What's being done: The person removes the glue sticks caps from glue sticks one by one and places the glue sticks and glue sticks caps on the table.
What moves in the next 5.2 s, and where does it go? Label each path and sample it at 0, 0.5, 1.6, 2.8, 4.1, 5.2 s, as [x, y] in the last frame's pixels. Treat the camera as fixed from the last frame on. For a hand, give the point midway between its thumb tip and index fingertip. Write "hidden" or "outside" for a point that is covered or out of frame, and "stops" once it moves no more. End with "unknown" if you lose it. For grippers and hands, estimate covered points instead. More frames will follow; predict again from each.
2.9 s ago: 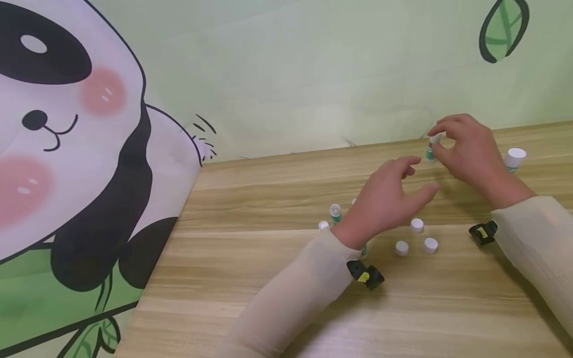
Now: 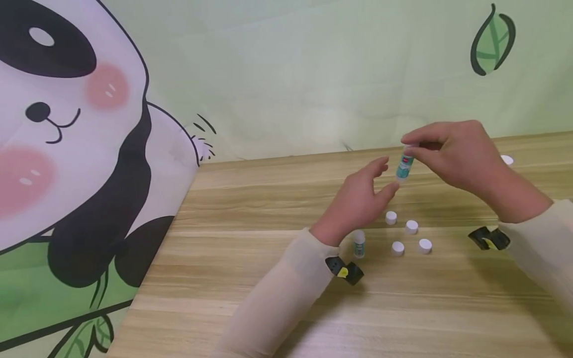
small green and white glue stick: [405, 166] [391, 180] [374, 200] [366, 209] [369, 215] [370, 236]
small white glue stick cap: [408, 150] [395, 164] [374, 184] [364, 193] [368, 198] [368, 217]
left hand: [382, 170] [377, 182] [370, 201] [362, 211] [365, 220] [364, 234]
right hand: [392, 150] [378, 165] [360, 185] [353, 197] [363, 205] [363, 218]

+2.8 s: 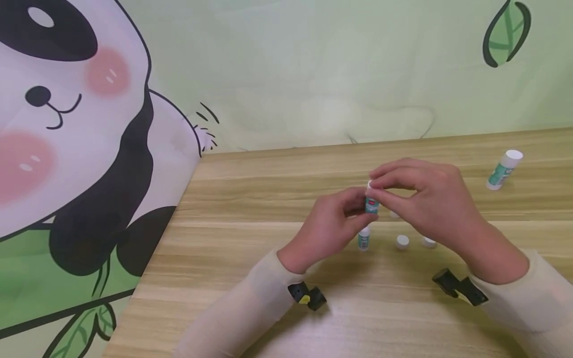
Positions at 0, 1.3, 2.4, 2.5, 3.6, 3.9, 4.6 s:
small green and white glue stick: [372, 202] [376, 208] [377, 229] [378, 232] [370, 208] [374, 210] [384, 250]
small white glue stick cap: [372, 185] [377, 190] [377, 209] [378, 213] [374, 192] [374, 192] [381, 235]
left hand: [368, 205] [371, 214] [370, 228] [370, 232] [364, 212] [368, 215] [375, 245]
right hand: [360, 190] [370, 198] [370, 211] [373, 214] [359, 196] [361, 199] [379, 238]

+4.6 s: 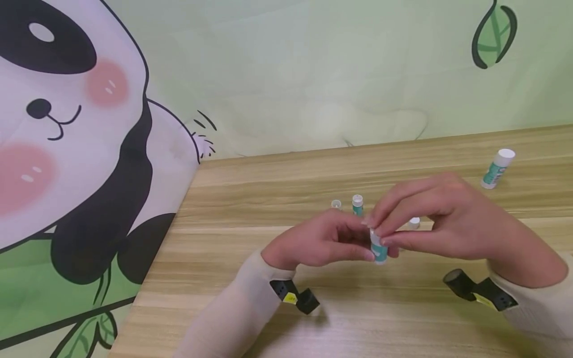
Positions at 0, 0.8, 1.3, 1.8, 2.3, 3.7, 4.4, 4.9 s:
small green and white glue stick: [380, 250] [370, 211] [364, 210] [372, 218] [374, 234] [359, 232] [340, 242] [341, 253]
small white glue stick cap: [375, 235] [373, 198] [365, 196] [371, 203] [372, 218] [396, 213] [403, 244] [410, 252]
left hand: [372, 246] [367, 214] [360, 212] [368, 219] [368, 232] [353, 232] [337, 242] [337, 251]
right hand: [373, 238] [360, 200] [354, 202] [364, 209] [364, 220] [393, 219] [398, 249] [401, 258]

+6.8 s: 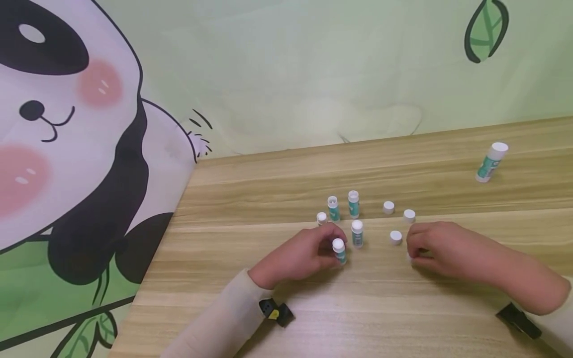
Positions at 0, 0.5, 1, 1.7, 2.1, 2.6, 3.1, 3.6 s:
left hand: [336, 249] [337, 235] [351, 217] [391, 203] [404, 195] [420, 177] [425, 168] [426, 166]
right hand: [400, 256] [410, 239] [433, 214] [465, 182] [478, 162] [477, 149] [473, 150] [471, 149]

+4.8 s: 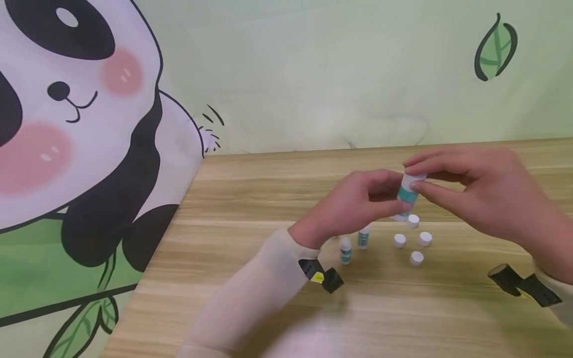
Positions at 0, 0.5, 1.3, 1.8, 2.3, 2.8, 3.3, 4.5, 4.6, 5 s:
large green and white glue stick: [407, 196] [380, 205] [381, 216] [382, 257] [381, 225] [377, 208] [381, 225] [380, 211] stops
left hand: [399, 195] [376, 203] [378, 216] [373, 247] [374, 223] [371, 212] [374, 226] [375, 217] stops
right hand: [400, 183] [367, 192] [370, 207] [381, 240] [371, 216] [365, 204] [371, 216] [370, 207] [368, 201] [363, 205]

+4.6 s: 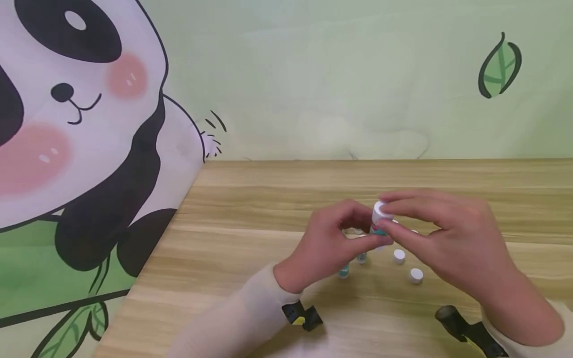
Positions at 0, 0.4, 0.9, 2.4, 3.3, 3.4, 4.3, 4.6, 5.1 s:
large green and white glue stick: [381, 224] [381, 224] [383, 272] [378, 227] [379, 296] [380, 278] [376, 228] [382, 250] [380, 317]
left hand: [375, 229] [373, 232] [374, 261] [371, 233] [368, 280] [368, 266] [371, 233] [373, 246] [366, 298]
right hand: [370, 215] [365, 218] [381, 255] [368, 228] [382, 281] [377, 265] [365, 223] [374, 239] [390, 301]

